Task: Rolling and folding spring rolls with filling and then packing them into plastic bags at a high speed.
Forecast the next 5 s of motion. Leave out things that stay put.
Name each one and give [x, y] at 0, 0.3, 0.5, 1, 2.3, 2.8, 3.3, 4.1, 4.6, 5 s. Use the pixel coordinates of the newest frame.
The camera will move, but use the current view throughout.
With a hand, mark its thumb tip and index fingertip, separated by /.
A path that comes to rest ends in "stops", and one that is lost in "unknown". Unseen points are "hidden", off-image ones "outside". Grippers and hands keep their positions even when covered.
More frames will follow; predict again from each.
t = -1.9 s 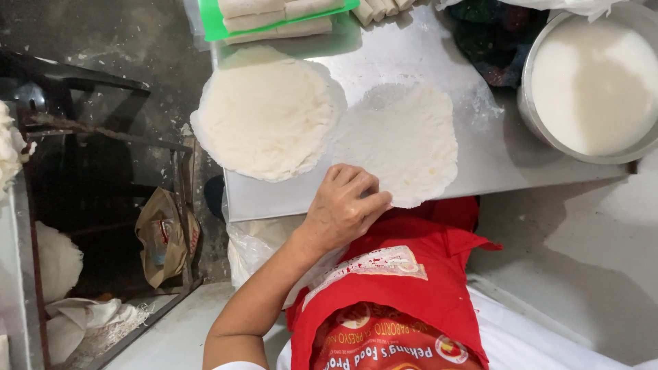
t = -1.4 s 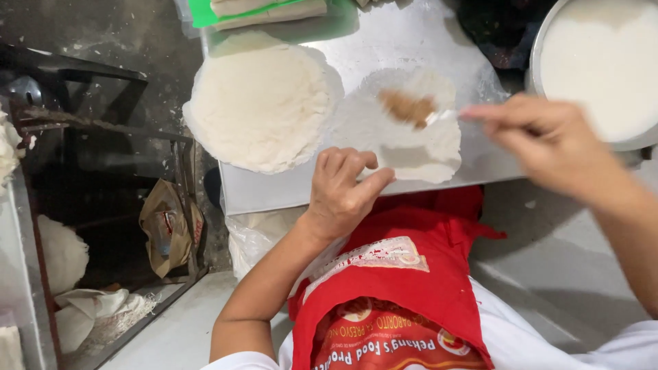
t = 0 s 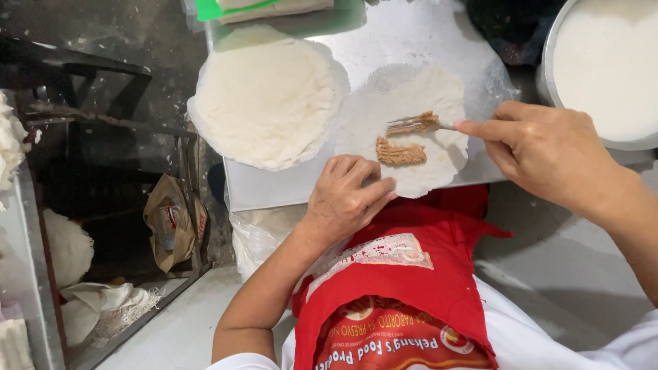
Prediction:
thin white spring roll wrapper: [403, 129] [403, 129] [412, 120] [422, 107] [419, 102] [386, 108] [400, 97] stops
metal fork: [430, 124] [421, 115] hidden hidden hidden hidden hidden hidden hidden hidden
left hand: [397, 187]/[387, 185] [397, 187]/[387, 186] [397, 158]/[389, 157] [390, 90]/[388, 88] [384, 121]/[424, 120] [348, 141]/[352, 137] [388, 134]/[398, 128] [396, 119]/[387, 121] [395, 102]/[388, 111] [389, 90]/[381, 100]
right hand: [489, 138]/[458, 125] [477, 127]/[447, 117] [618, 6]/[587, 5] unknown

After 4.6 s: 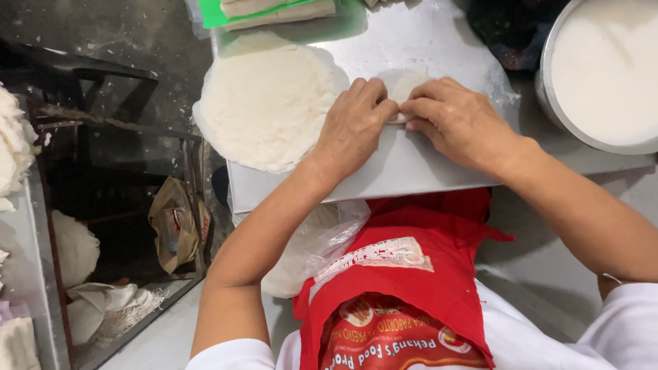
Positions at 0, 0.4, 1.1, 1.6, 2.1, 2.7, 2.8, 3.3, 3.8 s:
thin white spring roll wrapper: [401, 101] [398, 98] [399, 88] [400, 80] [400, 67] [396, 68] [395, 68] [391, 70] [382, 53]
left hand: [393, 107]/[386, 115] [387, 95]/[380, 105] [359, 87]/[369, 96] [358, 80]/[374, 89] [387, 75]/[377, 68] [381, 154]/[383, 123] [367, 151]/[368, 125] [366, 92]/[367, 77] [352, 49]/[367, 43]
right hand: [406, 119]/[408, 115] [409, 107]/[408, 104] [423, 82]/[415, 83] [423, 76]/[413, 71] [413, 81]/[409, 53] [385, 143]/[377, 112] [372, 114]/[365, 79] [396, 40]/[382, 32] [407, 81]/[394, 40]

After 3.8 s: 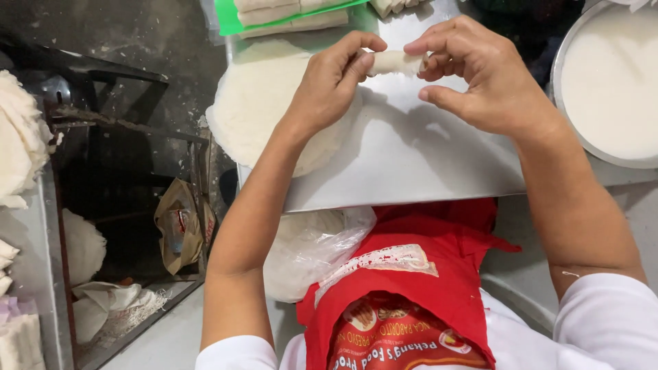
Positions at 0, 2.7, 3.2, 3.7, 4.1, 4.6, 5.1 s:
thin white spring roll wrapper: hidden [288, 113] [288, 113] [288, 113] [281, 99] [310, 101] [475, 103]
left hand: [366, 59]/[382, 53] [259, 52]/[252, 49] unknown

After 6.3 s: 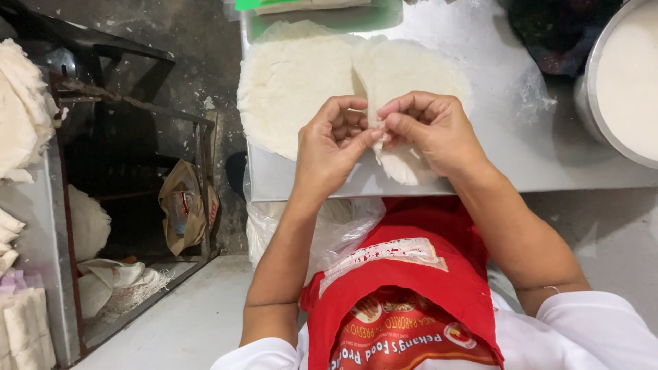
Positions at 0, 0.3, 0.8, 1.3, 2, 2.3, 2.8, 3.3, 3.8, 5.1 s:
thin white spring roll wrapper: [409, 87] [408, 88] [404, 86] [406, 89] [399, 112] [393, 117] [420, 106] [557, 78] [404, 118] [418, 103]
thin white spring roll wrapper: hidden hidden hidden hidden hidden [373, 148] [365, 120] [325, 97] [306, 90] [306, 90]
left hand: [380, 132]/[364, 103] [381, 128]/[364, 106] [374, 135]/[365, 112] [378, 129]/[368, 108] [382, 131]/[364, 96] [366, 123]/[375, 107] [339, 86]/[341, 84] [281, 67]/[268, 47] [339, 120]/[347, 104] [372, 173]/[351, 108]
right hand: [384, 118]/[381, 114] [385, 137]/[384, 122] [392, 133]/[393, 105] [393, 128]/[388, 123] [408, 131]/[382, 117] [400, 125]/[397, 99] [449, 78]/[446, 83] [595, 62]/[597, 22] [433, 121]/[418, 105] [387, 168]/[385, 156]

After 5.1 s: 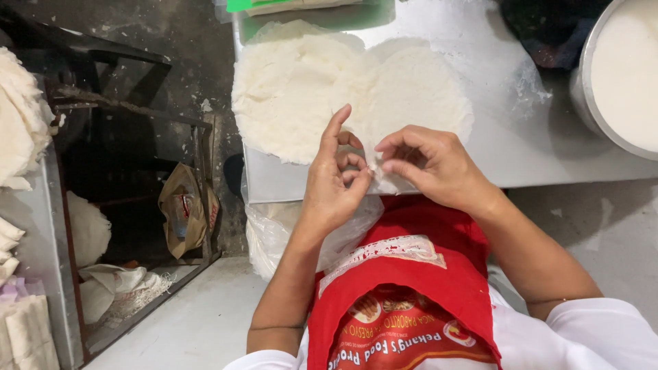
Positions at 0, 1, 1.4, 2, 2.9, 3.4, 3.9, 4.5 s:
thin white spring roll wrapper: [411, 101] [412, 100] [410, 100] [406, 99] [400, 113] [387, 109] [494, 59] [438, 117]
thin white spring roll wrapper: hidden hidden hidden hidden [362, 150] [351, 110] [307, 86] [297, 80]
left hand: [367, 172]/[344, 107] [375, 170]/[342, 109] [371, 172]/[349, 107] [368, 163]/[349, 108] [341, 139]/[346, 127] [336, 84]/[339, 76] [243, 61]/[241, 81] [353, 104]/[345, 83]
right hand: [381, 167]/[379, 155] [395, 160]/[383, 144] [393, 162]/[380, 145] [386, 153]/[381, 131] [422, 110]/[409, 101] [416, 82]/[404, 73] [575, 9]/[570, 21] [504, 88]/[507, 56]

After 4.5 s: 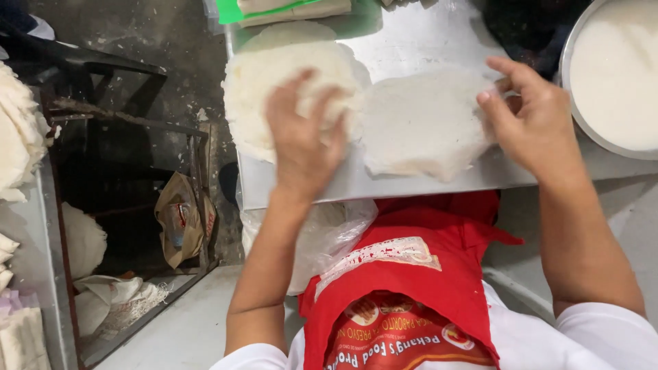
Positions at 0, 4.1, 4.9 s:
metal fork: hidden [553, 48] [443, 162]
left hand: [343, 110]/[335, 90] [405, 171]/[414, 182] [412, 180]/[408, 183]
right hand: [488, 92]/[491, 61] [603, 98]/[556, 78] [509, 172]/[473, 160]

